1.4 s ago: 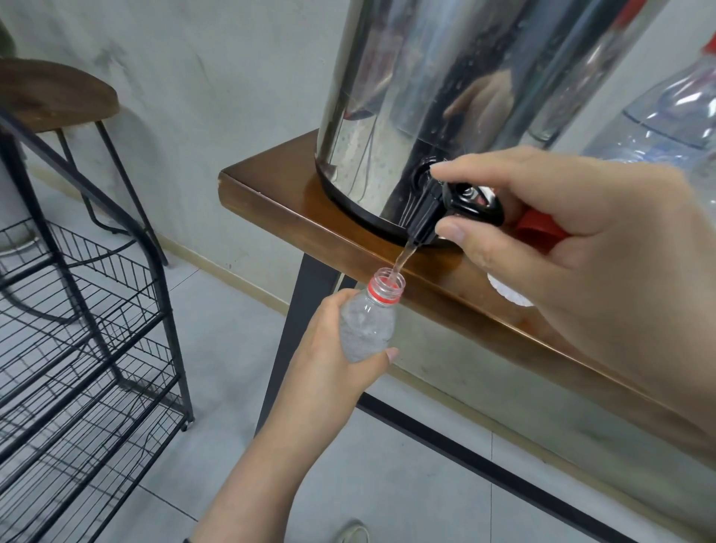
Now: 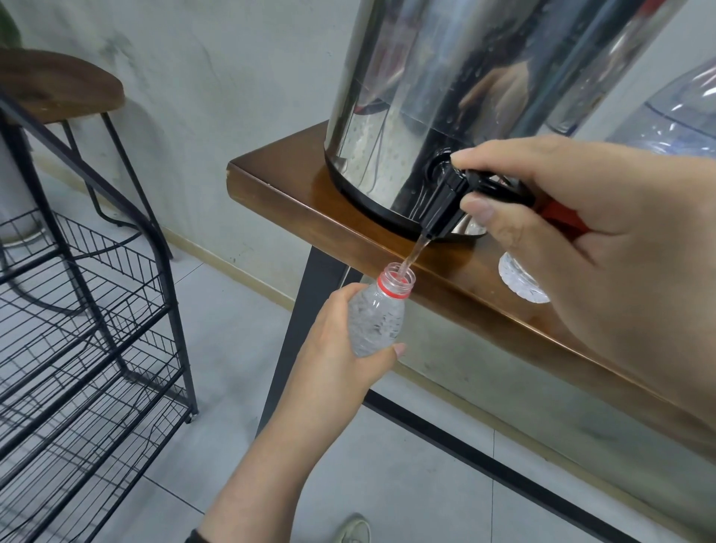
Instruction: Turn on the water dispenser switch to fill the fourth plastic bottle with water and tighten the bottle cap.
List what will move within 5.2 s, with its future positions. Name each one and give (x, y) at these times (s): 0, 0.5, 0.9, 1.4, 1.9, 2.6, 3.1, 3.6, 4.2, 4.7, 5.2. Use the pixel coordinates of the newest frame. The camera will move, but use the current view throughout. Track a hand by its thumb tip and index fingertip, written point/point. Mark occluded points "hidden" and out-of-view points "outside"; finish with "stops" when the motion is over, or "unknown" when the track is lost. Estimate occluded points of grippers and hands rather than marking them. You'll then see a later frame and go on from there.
clear plastic bottle with red label: hidden (379, 317) (389, 334) (494, 482) hidden hidden hidden hidden hidden outside outside

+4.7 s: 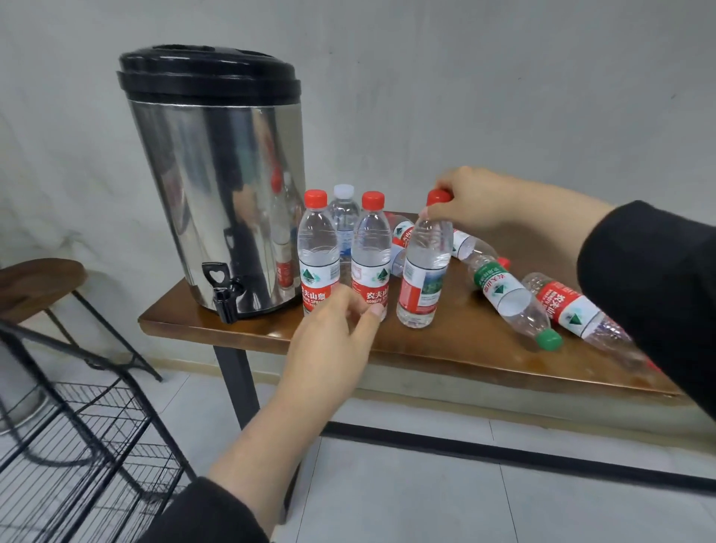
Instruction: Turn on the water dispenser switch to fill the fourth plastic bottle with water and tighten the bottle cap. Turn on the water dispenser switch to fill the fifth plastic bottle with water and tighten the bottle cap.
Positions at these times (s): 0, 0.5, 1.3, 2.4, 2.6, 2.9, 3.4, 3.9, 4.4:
clear plastic bottle with red label: (425, 269) (416, 256) stops
red bottle cap: (440, 197) (424, 194) stops
clear plastic bottle with green label: (501, 289) (501, 289) (505, 291) (457, 305) (382, 402) (264, 473) (213, 477) (236, 421) (246, 388)
green bottle cap: (548, 339) (548, 339) (555, 341) (551, 275) (456, 302) (316, 340) (88, 404) (202, 275) (239, 301)
left hand: (378, 301)/(369, 314) (407, 293)/(403, 300) (508, 328)/(483, 362) (526, 362)/(454, 275) (442, 394)/(386, 316) (281, 468)/(254, 401) (200, 449)/(210, 388) (249, 391)/(228, 360) (252, 369)/(229, 335)
right hand: (416, 215)/(442, 210) (409, 210)/(423, 199) (534, 348)/(547, 320) (485, 258)/(515, 283) (362, 291)/(433, 323) (200, 374)/(211, 386) (148, 352)/(153, 368) (195, 284)/(222, 274) (198, 286)/(206, 280)

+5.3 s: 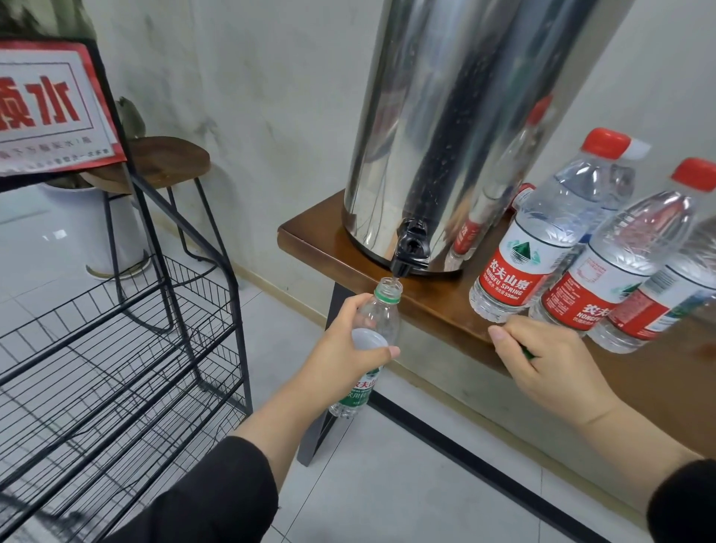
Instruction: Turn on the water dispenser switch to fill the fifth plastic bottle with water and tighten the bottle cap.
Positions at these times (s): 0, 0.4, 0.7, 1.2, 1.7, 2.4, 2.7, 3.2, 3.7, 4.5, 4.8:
green bottle cap: (526, 352) (529, 342) (529, 342) hidden hidden (530, 335) stops
left hand: (399, 347)/(378, 297) (401, 346)/(378, 295) (402, 346)/(379, 295) (405, 344)/(379, 295) (404, 342)/(377, 297) (412, 335)/(378, 294) stops
right hand: (494, 325)/(510, 354) (499, 319)/(514, 352) (502, 317)/(519, 352) (514, 313)/(513, 343) (506, 313)/(521, 343) (504, 313)/(523, 346) (503, 313)/(525, 346) (502, 314)/(521, 344) (503, 314)/(524, 345) (503, 314)/(519, 346) (502, 315)/(518, 346)

